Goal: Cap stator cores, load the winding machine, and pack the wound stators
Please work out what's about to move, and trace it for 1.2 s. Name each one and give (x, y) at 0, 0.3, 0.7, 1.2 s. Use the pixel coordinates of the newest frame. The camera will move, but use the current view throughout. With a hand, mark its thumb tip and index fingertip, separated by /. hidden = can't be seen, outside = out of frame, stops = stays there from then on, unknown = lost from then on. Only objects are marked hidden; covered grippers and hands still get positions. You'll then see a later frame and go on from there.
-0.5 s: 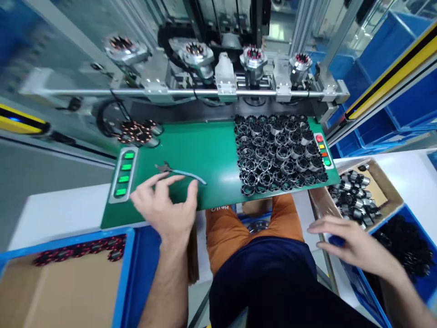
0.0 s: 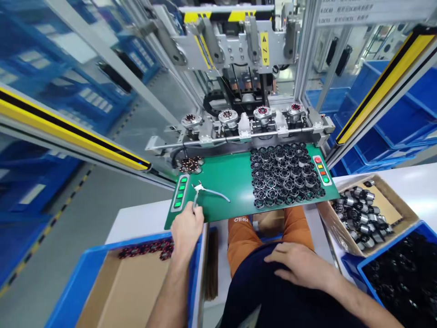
blue-handled wire cutters: (203, 191) (241, 232) (311, 229) (364, 193)
left hand: (197, 207)/(198, 213) (235, 246)/(237, 251) (268, 260)/(264, 253) (225, 229)/(224, 230)
right hand: (277, 274)/(262, 263) (248, 252)/(248, 216) (297, 238)/(296, 218) (355, 182)/(359, 179)

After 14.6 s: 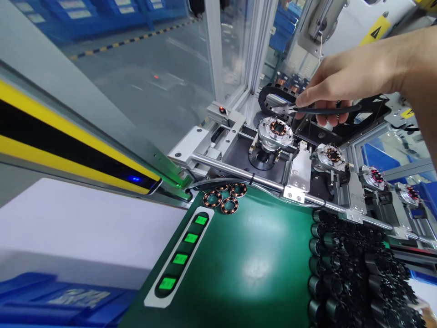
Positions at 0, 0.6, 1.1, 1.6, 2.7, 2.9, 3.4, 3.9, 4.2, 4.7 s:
blue-handled wire cutters: (315, 110) (308, 115) (395, 295) outside outside stops
copper-wound stator: (277, 128) (277, 128) (277, 128) (277, 128) (277, 128) (277, 128) (273, 127) (267, 184) (236, 243) (240, 240)
copper-wound stator: (333, 154) (333, 154) (333, 154) (333, 154) (333, 154) (333, 154) (323, 153) (322, 181) (260, 246) (262, 244)
right hand: (290, 105)/(312, 116) (286, 91)/(303, 104) unknown

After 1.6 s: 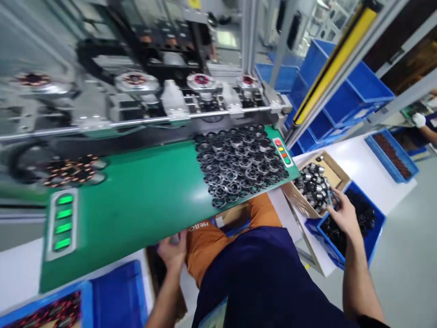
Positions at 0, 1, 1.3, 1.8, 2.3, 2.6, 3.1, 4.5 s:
blue-handled wire cutters: (330, 197) (319, 198) stops
copper-wound stator: (33, 80) (33, 80) (33, 80) (53, 82) (35, 133) (107, 199) (113, 196) (113, 196)
copper-wound stator: (135, 80) (135, 80) (135, 80) (139, 82) (115, 104) (131, 188) (137, 187) (137, 187)
red-wound stator: (201, 80) (201, 80) (201, 80) (201, 80) (201, 80) (201, 80) (201, 80) (115, 208)
right hand: (326, 204)/(328, 188) (292, 153)/(287, 139) (148, 86)/(132, 65) (139, 105)/(148, 98) (102, 109)/(126, 118) (141, 202)/(139, 188) (233, 74)/(230, 61) unknown

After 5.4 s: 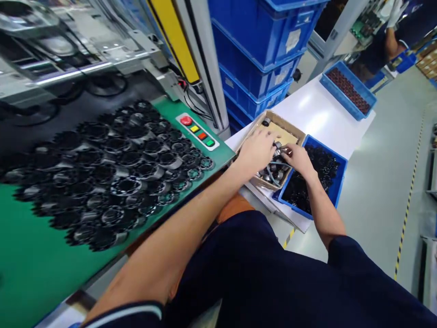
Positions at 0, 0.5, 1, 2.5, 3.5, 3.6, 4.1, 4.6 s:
black-capped stator core: hidden (270, 135) (253, 164) (11, 310) outside outside outside outside
black-capped stator core: hidden (282, 150) (287, 159) (233, 145) (235, 142) (234, 144) (213, 124) outside
left hand: (271, 148)/(277, 140) (272, 137)/(272, 136) (269, 177)/(255, 149) (46, 289)/(23, 282) outside (22, 304)/outside outside outside
right hand: (281, 157)/(279, 152) (275, 149)/(277, 144) (287, 167)/(289, 161) (225, 152)/(233, 136) (226, 152)/(231, 131) (224, 153)/(231, 136) (198, 132)/(206, 113) (41, 16)/outside

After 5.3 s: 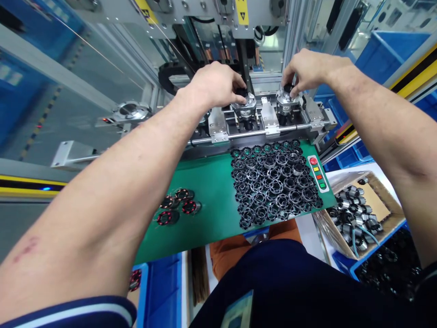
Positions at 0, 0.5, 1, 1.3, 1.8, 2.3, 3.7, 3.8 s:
black-capped stator core: hidden hidden hidden hidden (364, 187) (404, 257) (202, 231) (199, 233)
black-capped stator core: hidden hidden hidden (365, 219) (395, 227) (421, 260) (344, 198) (349, 197)
left hand: (246, 96)/(233, 90) (262, 116)/(245, 98) (368, 176)/(362, 160) (368, 199)/(368, 191) (364, 192)/(361, 188) (419, 279)/(395, 235) (211, 240)/(201, 226) (210, 240)/(194, 223)
right hand: (274, 90)/(279, 76) (283, 117)/(280, 97) (365, 211)/(366, 203) (357, 216)/(359, 210) (401, 229)/(390, 217) outside/(422, 249) (338, 200)/(343, 187) (338, 201)/(348, 185)

